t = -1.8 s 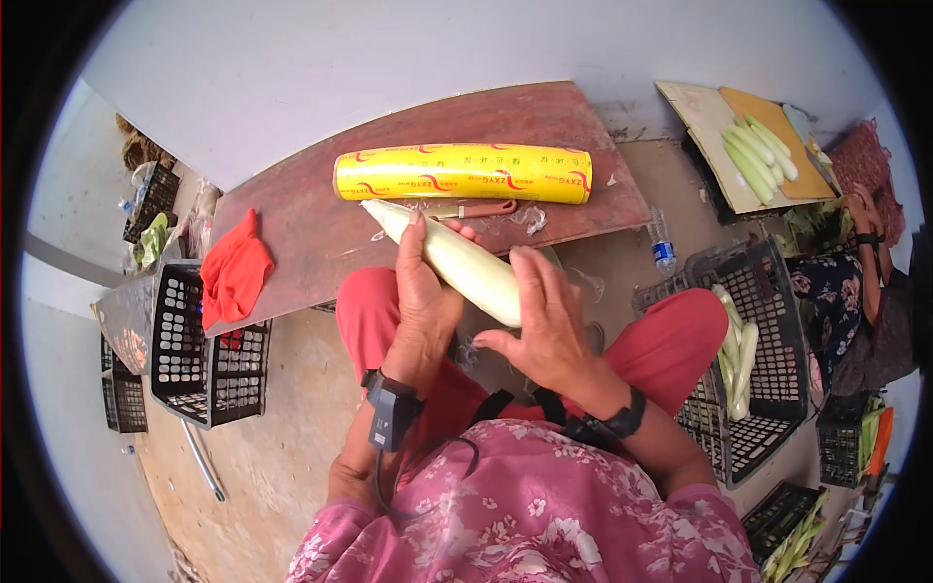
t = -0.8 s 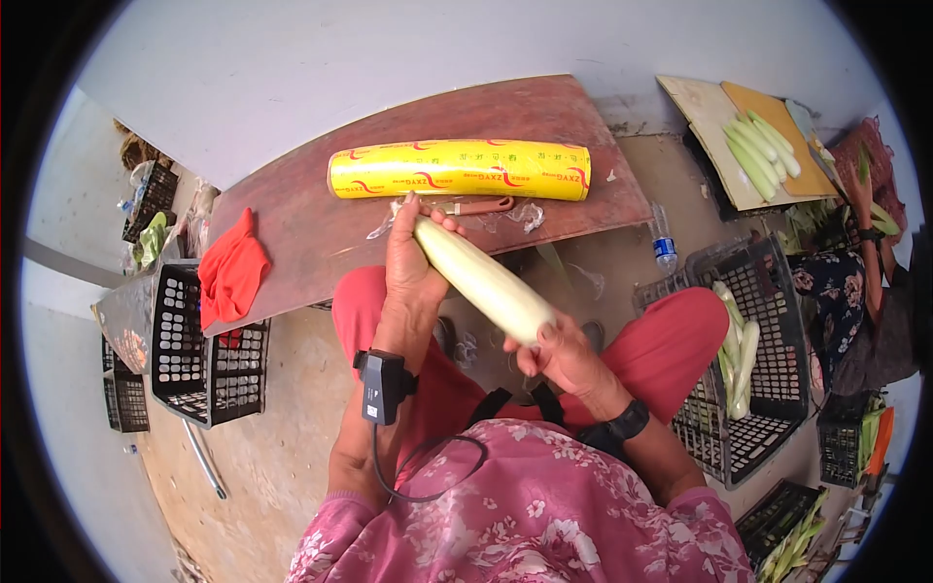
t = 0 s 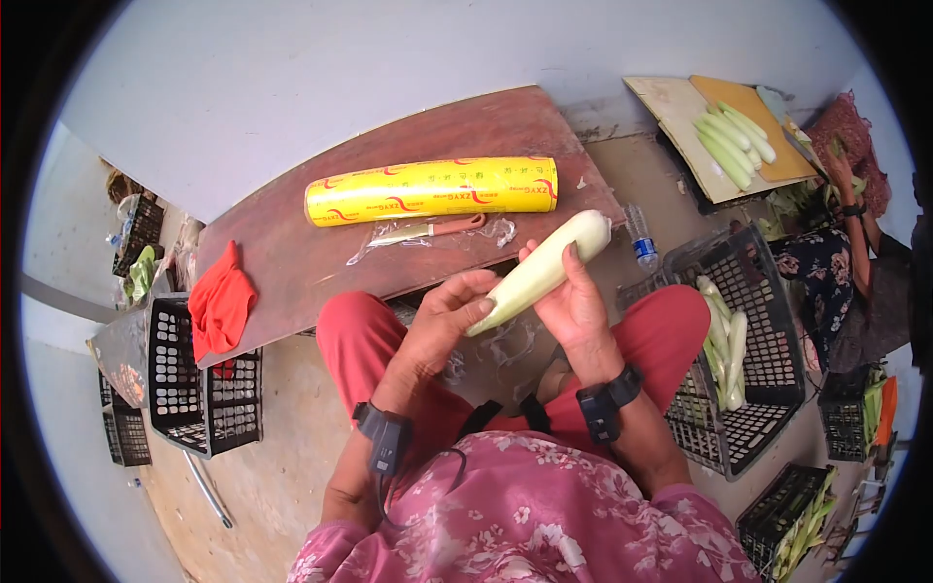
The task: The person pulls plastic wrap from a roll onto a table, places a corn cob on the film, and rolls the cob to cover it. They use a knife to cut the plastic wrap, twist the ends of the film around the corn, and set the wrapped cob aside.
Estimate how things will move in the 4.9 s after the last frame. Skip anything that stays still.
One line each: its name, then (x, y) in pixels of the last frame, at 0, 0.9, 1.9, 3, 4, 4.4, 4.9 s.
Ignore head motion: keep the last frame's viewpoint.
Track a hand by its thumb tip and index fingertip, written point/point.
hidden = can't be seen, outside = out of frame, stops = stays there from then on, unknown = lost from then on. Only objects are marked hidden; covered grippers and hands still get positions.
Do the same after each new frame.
pale green corn cob: (541, 271) (528, 295) (523, 308) (503, 345) (496, 322) (495, 329) (497, 333)
left hand: (490, 303)/(493, 277) (517, 364)/(520, 314) (498, 363)/(523, 336) (490, 322)/(522, 331) (526, 341)/(501, 307) (522, 342)/(507, 313) (518, 326)/(511, 316)
right hand: (573, 246)/(550, 237) (578, 243)/(549, 241) (597, 225)/(552, 224) (539, 275)/(528, 274) (512, 286)/(513, 276) (524, 290)/(510, 276) (524, 285)/(519, 279)

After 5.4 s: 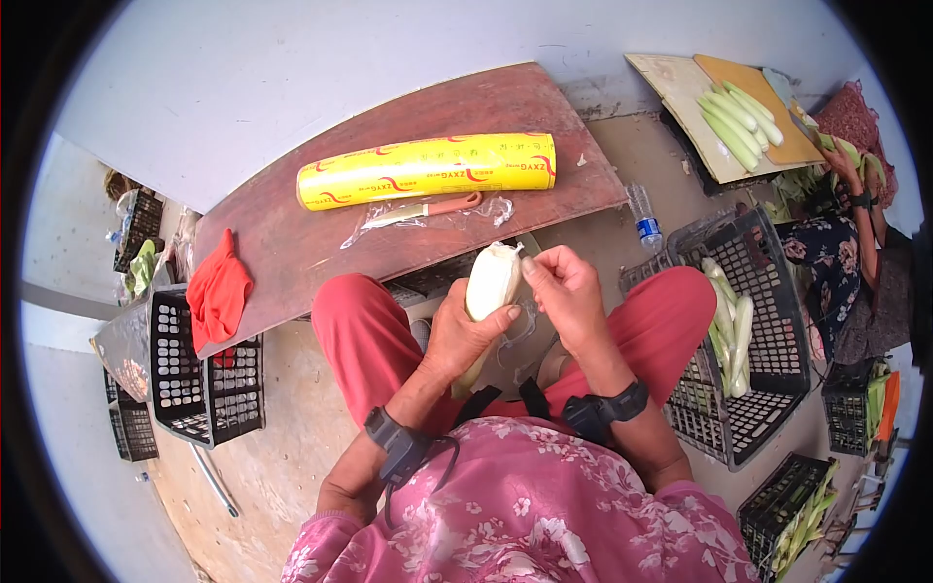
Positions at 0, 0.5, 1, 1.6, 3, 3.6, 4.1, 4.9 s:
pale green corn cob: (488, 303) (490, 289) (490, 315) (500, 295) (538, 278) (584, 262) (741, 254) hidden
left hand: (514, 311)/(486, 290) (516, 307)/(480, 282) (500, 289)/(506, 297) (518, 313)/(494, 295) (541, 339)/(521, 301) (570, 333)/(560, 294) (537, 330)/(539, 314) (466, 273)/(467, 263)
right hand: (525, 267)/(533, 272) (522, 263)/(527, 271) (532, 264)/(536, 275) (536, 262)/(537, 266) (567, 247)/(541, 244) (570, 260)/(571, 255) (737, 245)/(735, 238) (723, 263)/(731, 252)

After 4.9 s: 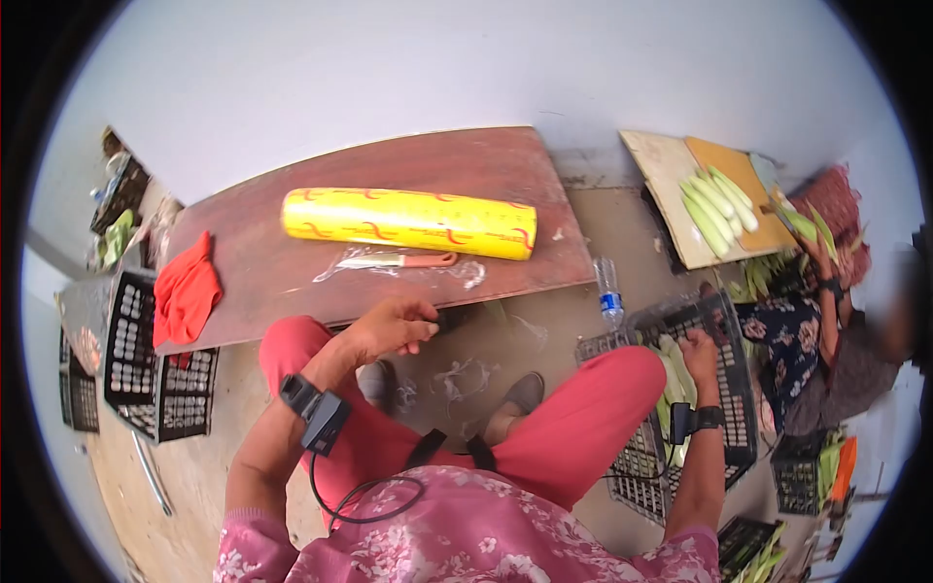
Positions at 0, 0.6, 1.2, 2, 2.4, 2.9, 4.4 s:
yellow roll of plastic wrap: (410, 220) (411, 218) (412, 202) (410, 188) (413, 191) (411, 191) (408, 200)
left hand: (433, 331)/(435, 321) (289, 206)/(270, 193) (303, 204)/(301, 205) (315, 218)/(298, 216) (316, 212)/(289, 206) (314, 215)/(283, 208) (460, 291)/(474, 275)
right hand: (679, 342)/(689, 332) (516, 246)/(527, 224) (517, 201)/(522, 200) (489, 214)/(502, 200) (478, 307)/(477, 297) (488, 313)/(494, 299) (481, 363)/(478, 359)

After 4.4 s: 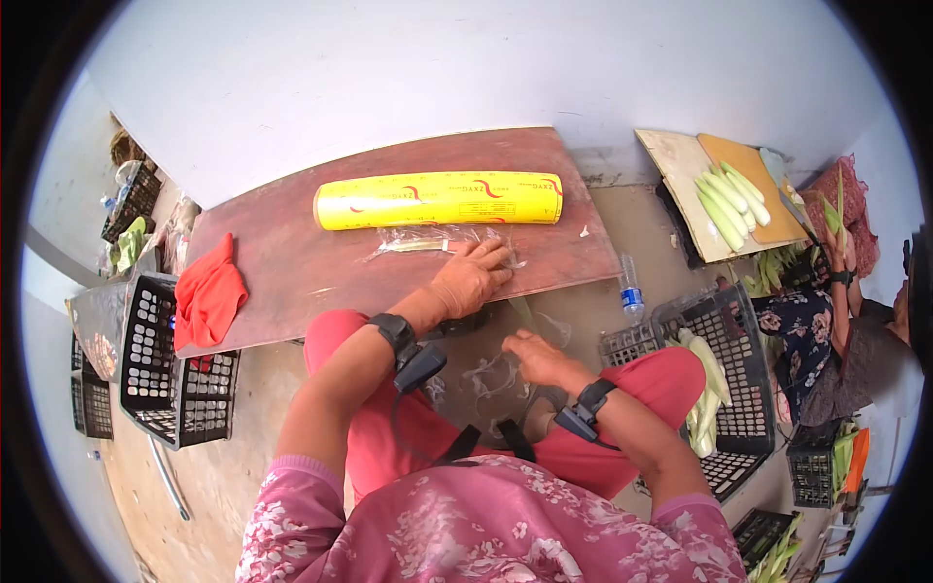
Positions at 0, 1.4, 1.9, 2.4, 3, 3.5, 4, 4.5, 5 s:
knife with pink handle: (436, 245) (464, 255) (505, 261) (435, 277) (400, 273) (439, 290) (520, 244) (548, 253) (537, 267)
left hand: (495, 288)/(507, 272) (378, 267)/(371, 261) (393, 265)/(391, 264) (376, 277)/(373, 278) (371, 279)/(371, 281) (399, 327)/(399, 325) (426, 361)/(424, 352) (506, 292)/(516, 276) (511, 286)/(511, 281)
right hand: (515, 358)/(511, 354) (501, 259)/(497, 252) (520, 272)/(522, 249) (447, 280)/(463, 278) (415, 289)/(404, 268) (459, 312)/(445, 289) (524, 259)/(532, 249) (557, 261)/(560, 259) (553, 271)/(556, 268)

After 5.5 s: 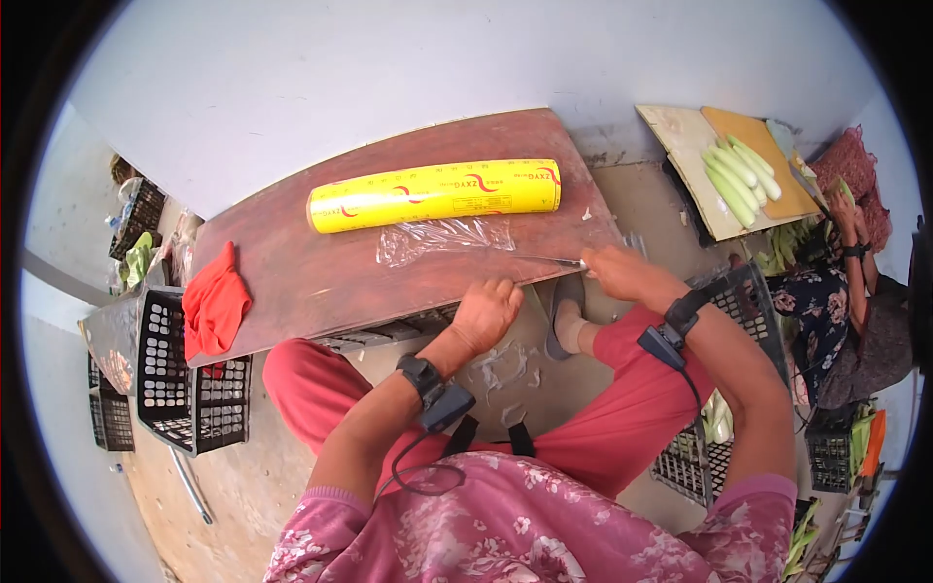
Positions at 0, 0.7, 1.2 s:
knife with pink handle: (574, 264) (526, 217) (524, 229)
left hand: (509, 308)/(512, 299) (453, 341)/(449, 353) (443, 389)/(433, 379)
right hand: (594, 274)/(593, 267) (539, 231)/(536, 222) (532, 365)/(521, 345)

